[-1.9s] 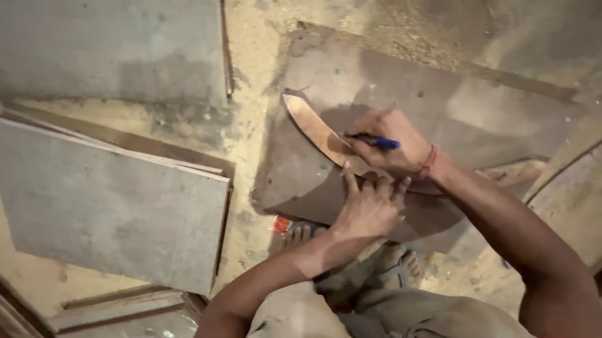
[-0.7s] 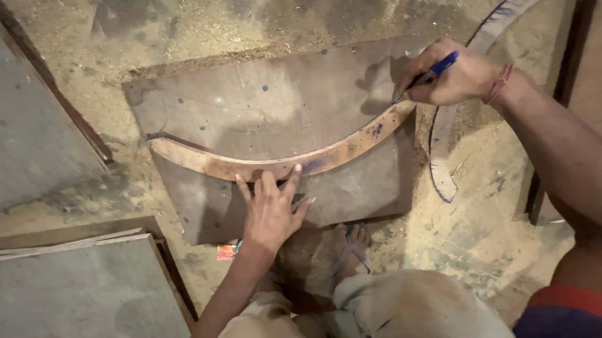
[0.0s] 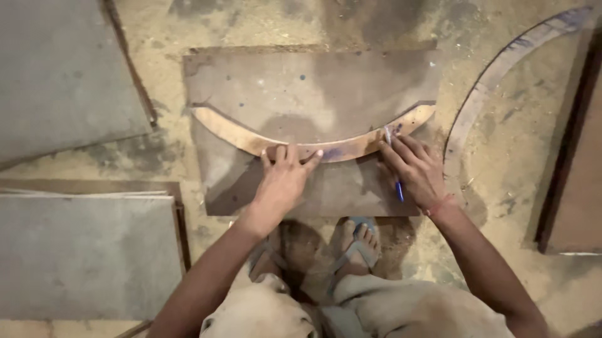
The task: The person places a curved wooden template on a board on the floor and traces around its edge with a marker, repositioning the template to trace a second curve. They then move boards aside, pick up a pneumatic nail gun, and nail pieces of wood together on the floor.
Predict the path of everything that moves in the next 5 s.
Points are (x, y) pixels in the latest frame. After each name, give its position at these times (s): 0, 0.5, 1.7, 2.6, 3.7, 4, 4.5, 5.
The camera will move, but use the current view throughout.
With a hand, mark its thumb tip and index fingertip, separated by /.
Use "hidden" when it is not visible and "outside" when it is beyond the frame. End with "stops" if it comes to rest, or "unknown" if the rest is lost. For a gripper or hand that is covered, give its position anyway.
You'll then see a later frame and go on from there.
blue pen: (394, 167) (399, 157) (192, 147) (386, 194) (376, 190) (336, 198) (342, 177) (484, 263)
tan curved wooden template: (315, 153) (320, 150) (342, 150) (315, 157) (327, 160) (322, 162) (313, 178) (504, 223)
left hand: (297, 181)/(318, 150) (321, 145)/(321, 142) (360, 146)/(358, 134) (305, 152)/(301, 149) (304, 143)/(333, 158) (298, 140)/(330, 152) (281, 181)/(292, 155) (310, 228)/(315, 209)
right hand: (387, 161)/(386, 144) (384, 156)/(387, 136) (190, 156)/(177, 122) (374, 181)/(371, 171) (374, 171)/(377, 166) (331, 185)/(334, 179) (329, 186)/(334, 158) (481, 244)/(505, 249)

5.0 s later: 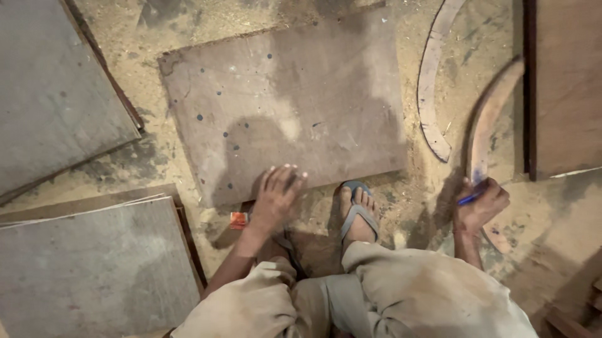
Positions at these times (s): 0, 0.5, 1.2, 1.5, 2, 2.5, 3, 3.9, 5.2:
blue pen: (473, 196) (439, 146) (410, 159) (394, 166) (367, 178) (387, 122) (398, 116) stops
tan curved wooden template: (480, 150) (463, 137) stops
ink-stained curved wooden template: (432, 54) (429, 50) (512, 140) (490, 148) (245, 160) (281, 165) (292, 166) (293, 160) (296, 159)
left hand: (305, 194)/(306, 173) (301, 209)/(306, 191) (298, 201)/(296, 177) (335, 193)/(337, 160) (222, 200)/(194, 166) (224, 164)/(200, 131) (225, 171)/(194, 145) (224, 168)/(193, 145) (223, 159)/(187, 137)
right hand: (466, 180)/(488, 178) (429, 134)/(437, 126) (501, 150)/(518, 143) (492, 162)/(504, 158) (356, 187)/(351, 164) (370, 123)/(372, 100) (383, 116)/(392, 93) (386, 110)/(397, 92) (374, 112)/(395, 91)

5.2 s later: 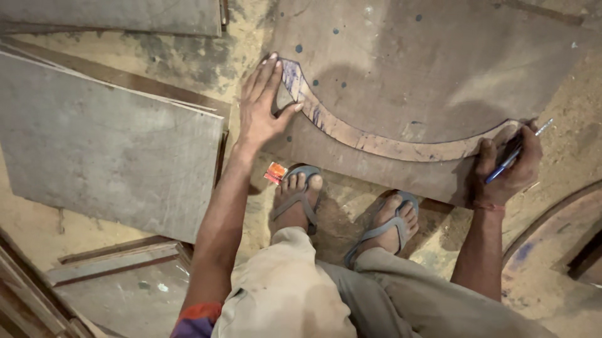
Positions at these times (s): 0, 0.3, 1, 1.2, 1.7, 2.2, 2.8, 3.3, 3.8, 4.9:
blue pen: (515, 153) (516, 154) (517, 157) (517, 157) (508, 154) (509, 152) (379, 75) (305, 44) (331, 74) (490, 149)
ink-stained curved wooden template: (381, 146) (380, 146) (372, 146) (372, 146) (375, 148) (378, 148) (379, 150) (373, 151) (376, 152) (362, 147)
left hand: (300, 104)/(278, 62) (301, 104)/(278, 62) (296, 108)/(277, 69) (298, 107)/(278, 67) (336, 141)/(327, 116) (372, 187)/(384, 147) (359, 172)/(382, 144) (359, 170)/(376, 142) (363, 178)/(378, 148) (344, 170)/(376, 150)
right hand: (487, 139)/(526, 129) (487, 140)/(523, 129) (488, 143)/(526, 132) (489, 141)/(526, 132) (487, 142)/(515, 129) (485, 141)/(512, 129) (349, 74)/(348, 63) (278, 53)/(275, 49) (303, 74)/(305, 69) (479, 152)/(474, 146)

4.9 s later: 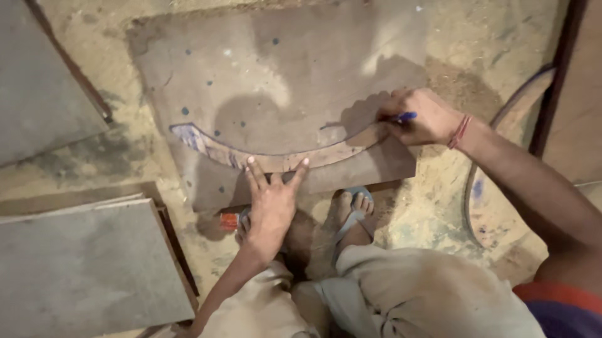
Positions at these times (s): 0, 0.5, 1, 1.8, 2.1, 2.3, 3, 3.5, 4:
blue pen: (399, 118) (432, 80) (450, 76) (452, 116) (424, 152) (391, 173) (373, 178) (287, 204) (204, 177)
ink-stained curved wooden template: (292, 162) (293, 162) (296, 161) (302, 159) (304, 159) (307, 160) (309, 155) (322, 148) (322, 148)
left hand: (285, 190)/(305, 160) (285, 188)/(306, 159) (286, 187)/(305, 157) (286, 184)/(306, 158) (283, 182)/(305, 157) (279, 182)/(305, 157) (308, 158)/(287, 147) (335, 154)/(311, 138) (333, 152)/(322, 136)
right hand: (391, 124)/(385, 121) (422, 91)/(416, 89) (427, 86)/(420, 83) (432, 102)/(435, 96) (411, 133)/(414, 129) (384, 156)/(386, 152) (365, 162)/(366, 158) (283, 193)/(273, 177) (196, 166)/(177, 151)

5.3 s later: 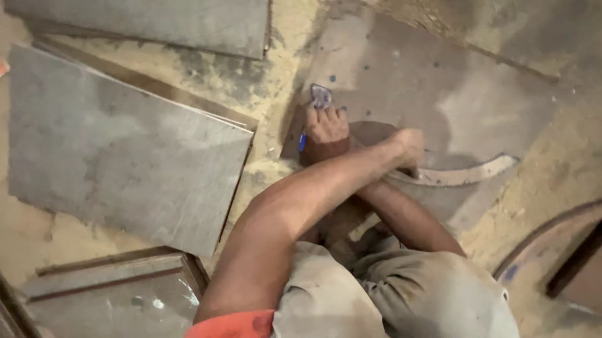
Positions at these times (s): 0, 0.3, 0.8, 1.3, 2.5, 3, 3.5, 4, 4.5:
blue pen: (304, 137) (352, 202) (502, 226) (505, 189) (490, 215) stops
ink-stained curved wooden template: (400, 175) (394, 174) (393, 172) (397, 178) (387, 200) stops
left hand: (416, 184)/(405, 161) (413, 183)/(401, 163) (407, 168)/(391, 152) (324, 141)/(324, 105) (359, 200)/(366, 181) (368, 203)/(382, 197) stops
right hand: (308, 127)/(310, 114) (352, 189)/(349, 173) (491, 194)/(493, 192) (488, 180)/(514, 169) (470, 203)/(502, 196) stops

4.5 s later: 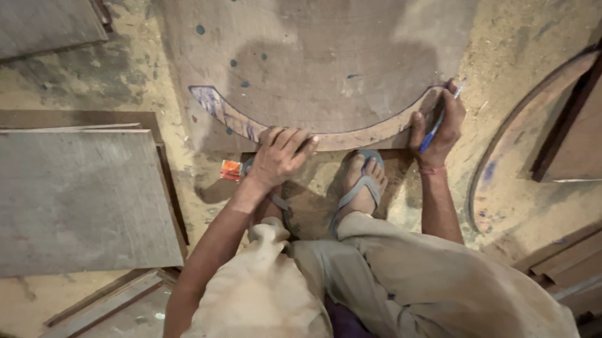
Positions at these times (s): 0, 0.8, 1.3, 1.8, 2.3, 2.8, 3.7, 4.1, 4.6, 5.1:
blue pen: (440, 118) (439, 118) (363, 160) (316, 118) (212, 65) (237, 79) (306, 135) (322, 138) (368, 136) (437, 99)
left hand: (304, 153)/(315, 138) (312, 151)/(314, 138) (312, 159)/(319, 140) (308, 177)/(320, 145) (310, 166)/(323, 141) (314, 165)/(323, 140) (314, 175)/(321, 149) (307, 173)/(316, 149) (308, 170)/(323, 143) (309, 171)/(324, 144)
right hand: (418, 111)/(446, 91) (418, 112)/(446, 91) (352, 154)/(353, 142) (298, 114)/(291, 101) (187, 77)/(182, 73) (212, 85)/(213, 80) (288, 137)/(282, 127) (308, 140)/(304, 132) (354, 139)/(354, 135) (432, 103)/(424, 102)

